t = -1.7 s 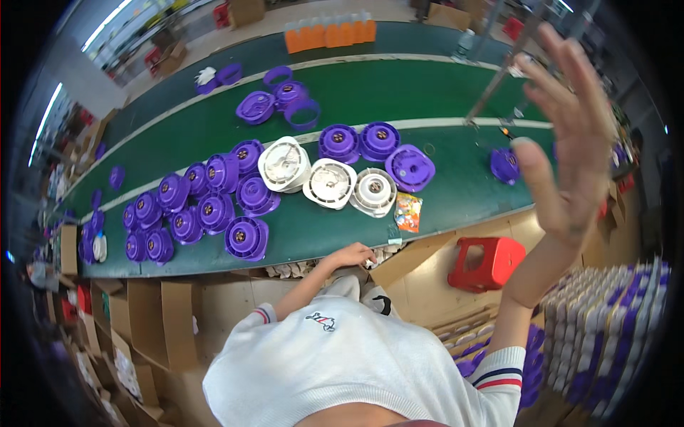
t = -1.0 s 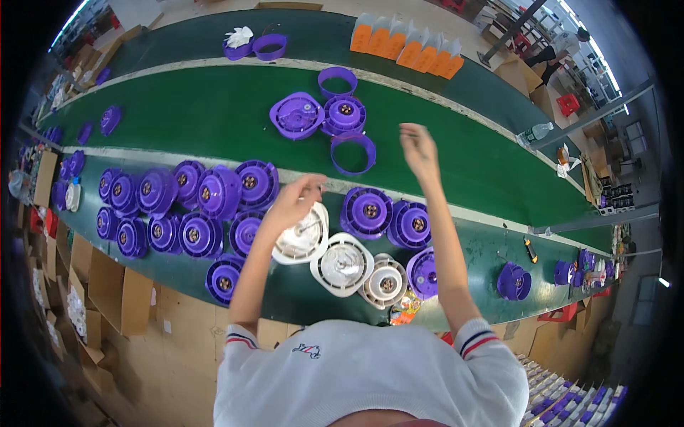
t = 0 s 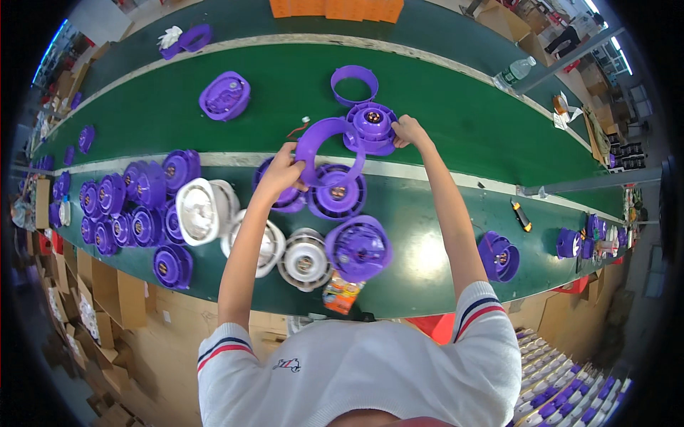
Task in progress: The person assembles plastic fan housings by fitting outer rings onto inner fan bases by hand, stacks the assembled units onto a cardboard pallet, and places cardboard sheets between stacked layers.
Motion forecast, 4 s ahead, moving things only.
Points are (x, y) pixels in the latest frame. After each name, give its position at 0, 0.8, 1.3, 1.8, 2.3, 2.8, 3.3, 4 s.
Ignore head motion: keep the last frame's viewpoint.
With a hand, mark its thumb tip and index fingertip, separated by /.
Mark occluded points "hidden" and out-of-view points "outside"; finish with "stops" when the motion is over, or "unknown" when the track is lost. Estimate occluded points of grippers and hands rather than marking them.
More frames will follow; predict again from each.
purple outer ring with wire: (329, 153) (427, 259) stops
purple outer ring with wire: (354, 85) (354, 85) (446, 141) (474, 175) (507, 188) (478, 188) (449, 189) (442, 191)
purple fan base with motor: (371, 126) (430, 203) (430, 201) (447, 196) (465, 203) (434, 191) (440, 197) (438, 195)
left hand: (304, 164)/(307, 153) (403, 255)/(403, 236) (451, 223)/(451, 185) (463, 195)/(454, 181) (486, 227)/(466, 183) (447, 215)/(449, 178) (443, 203)/(433, 174) (424, 193)/(418, 176)
right hand: (393, 124)/(396, 135) (459, 180)/(456, 168) (457, 164)/(458, 157) (503, 200)/(505, 168) (515, 212)/(526, 193) (489, 173)/(490, 167) (469, 196)/(466, 189) (460, 200)/(465, 197)

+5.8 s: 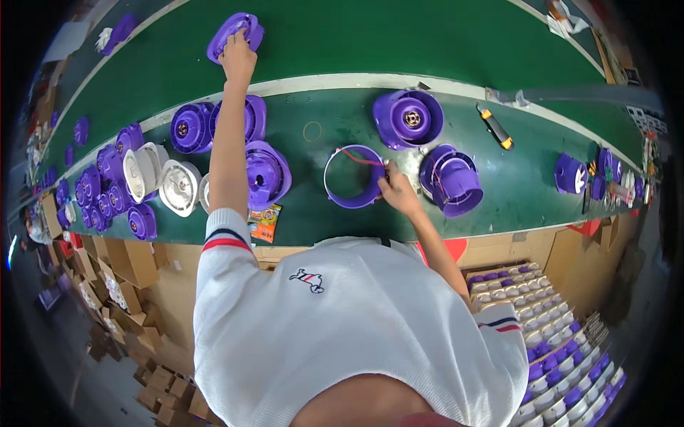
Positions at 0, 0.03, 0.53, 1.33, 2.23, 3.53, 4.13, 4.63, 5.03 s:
purple outer ring with wire: (355, 176) (357, 176) (421, 210) (377, 183) (377, 188) stops
purple fan base with motor: (235, 37) (246, 38) (354, 171) (375, 223) (374, 227) (376, 226) (375, 226) (372, 225) (373, 231)
left hand: (247, 43)/(247, 29) (249, 42)/(250, 27) (318, 150)/(327, 140) (341, 177)/(346, 166) stops
right hand: (381, 178)/(383, 169) (383, 179)/(384, 170) (449, 200)/(459, 190) (376, 221)/(370, 219) (377, 225)/(372, 225) (380, 224)/(375, 224) (379, 226)/(375, 226) (379, 224)/(376, 225) (385, 226)/(381, 221)

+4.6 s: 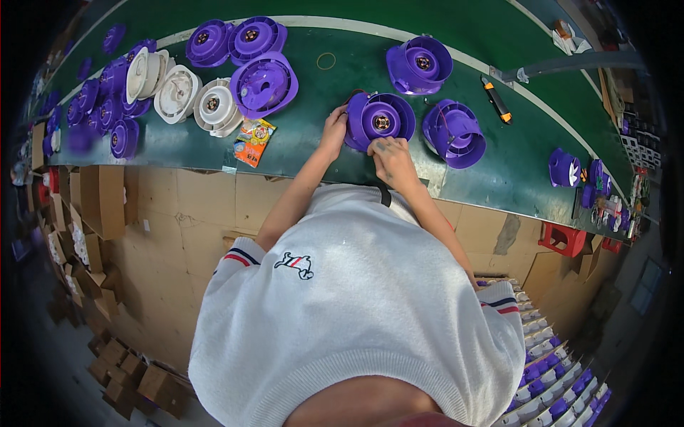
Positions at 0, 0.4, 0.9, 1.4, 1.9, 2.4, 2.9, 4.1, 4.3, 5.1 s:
purple outer ring with wire: (383, 122) (379, 122) (333, 138) (308, 151) (286, 151) (292, 206) (399, 284) (470, 377) (456, 396) (373, 395)
purple outer ring with wire: (423, 62) (423, 62) (423, 64) (418, 63) (383, 84) (371, 273) (373, 381) (456, 407) (441, 400) (415, 402)
purple fan base with motor: (420, 66) (420, 66) (419, 67) (416, 65) (380, 86) (369, 272) (376, 377) (458, 404) (445, 397) (419, 398)
purple fan base with motor: (379, 124) (376, 124) (336, 138) (311, 152) (293, 152) (293, 208) (397, 285) (469, 377) (455, 395) (374, 393)
left hand: (344, 114)/(351, 105) (341, 114)/(348, 106) (311, 120)/(324, 114) (287, 131)/(300, 127) (281, 123)/(298, 125) (318, 205)/(320, 217) (419, 280)/(416, 284) (486, 373)/(477, 377) (468, 394)/(460, 398) (387, 400)/(380, 401)
right hand: (378, 157)/(375, 154) (387, 151)/(383, 142) (400, 87)/(446, 90) (394, 76)/(448, 84) (351, 109)/(415, 103) (329, 263)/(382, 300) (358, 361)/(365, 374) (470, 390)/(442, 405) (462, 386)/(429, 399) (440, 403)/(420, 402)

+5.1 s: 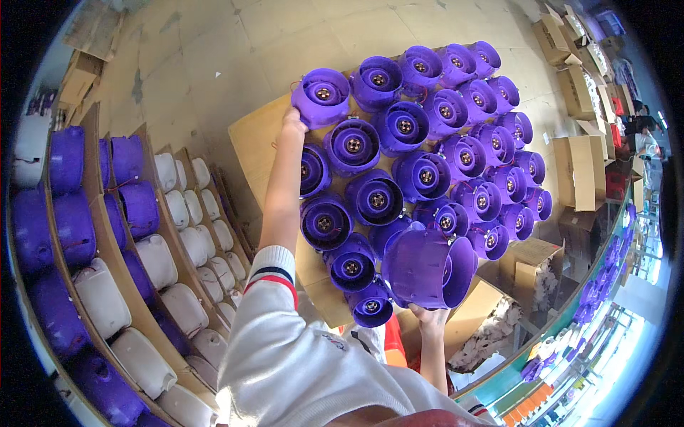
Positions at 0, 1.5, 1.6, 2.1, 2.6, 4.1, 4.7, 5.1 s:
purple outer ring with wire: (323, 94) (330, 100) stops
purple outer ring with wire: (436, 269) (257, 121) (260, 123) (288, 132) (293, 131) (286, 127) stops
purple fan base with motor: (420, 267) (260, 125) (262, 127) (288, 135) (294, 134) (287, 131) stops
purple fan base with motor: (322, 98) (330, 104) stops
left hand: (301, 96)/(312, 90) (241, 138)/(246, 128) (243, 137)/(247, 128) (269, 141)/(269, 134) (278, 151)/(271, 138) (285, 145)/(278, 138) (275, 206)/(255, 190) (399, 259)/(399, 240)
right hand: (409, 301)/(428, 272) (275, 152)/(292, 95) (281, 139)/(291, 100) (308, 85)/(321, 75) (320, 91)/(327, 73) (376, 233)/(376, 226) (422, 289)/(425, 281) (473, 341)/(479, 332)

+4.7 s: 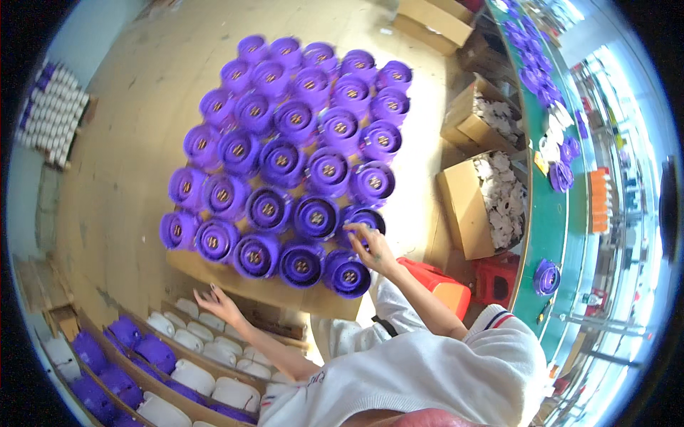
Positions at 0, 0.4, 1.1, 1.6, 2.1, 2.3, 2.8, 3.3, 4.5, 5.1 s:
purple fan base with motor: hidden hidden (579, 160) (579, 160) (579, 160) (579, 160) (579, 160) (579, 160) (560, 220) (557, 219)
purple outer ring with wire: hidden hidden (566, 114) (566, 114) (566, 114) (566, 114) (566, 114) (563, 119) (564, 221) (560, 219)
left hand: (213, 286)/(195, 289) (304, 236)/(287, 225) (464, 252)/(467, 240) (524, 210)/(526, 205) (544, 186)/(548, 186) (562, 174)/(568, 173) (562, 157)/(565, 151) (550, 127)/(553, 120) (553, 211)/(554, 214) (546, 212)/(548, 213)
right hand: (352, 237)/(348, 229) (459, 224)/(456, 212) (512, 298)/(515, 291) (542, 251)/(545, 248) (553, 218)/(556, 217) (557, 213)/(560, 213) (548, 228)/(550, 230) (565, 177)/(570, 175) (538, 221)/(540, 227) (514, 226)/(520, 230)

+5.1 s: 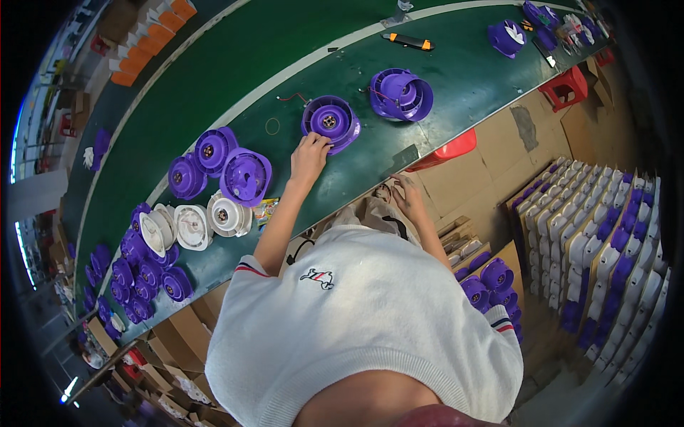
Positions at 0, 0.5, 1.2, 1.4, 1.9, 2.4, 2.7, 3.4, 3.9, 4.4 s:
purple fan base with motor: (331, 125) (356, 123) hidden hidden hidden hidden hidden hidden hidden hidden
purple outer ring with wire: (328, 121) (353, 121) hidden hidden hidden hidden hidden hidden hidden hidden
flat cardboard sheet: hidden (587, 142) (587, 142) (587, 142) (587, 142) (587, 142) (584, 140) (634, 130) (642, 124) (634, 112)
left hand: (329, 147)/(328, 141) (370, 141)/(374, 129) (551, 122)/(540, 129) (553, 116)/(542, 119) (594, 120)/(593, 116) (563, 100)/(562, 102) (551, 99)/(549, 101) (617, 111)/(624, 105) (645, 113)/(647, 113) unknown
right hand: (395, 188)/(392, 175) (482, 207)/(481, 201) (597, 161)/(595, 158) (604, 145)/(600, 144) (595, 143)/(594, 143) (566, 134)/(564, 137) (566, 129)/(562, 131) (632, 131)/(631, 130) (646, 129)/(644, 134) (616, 114)/(614, 120)

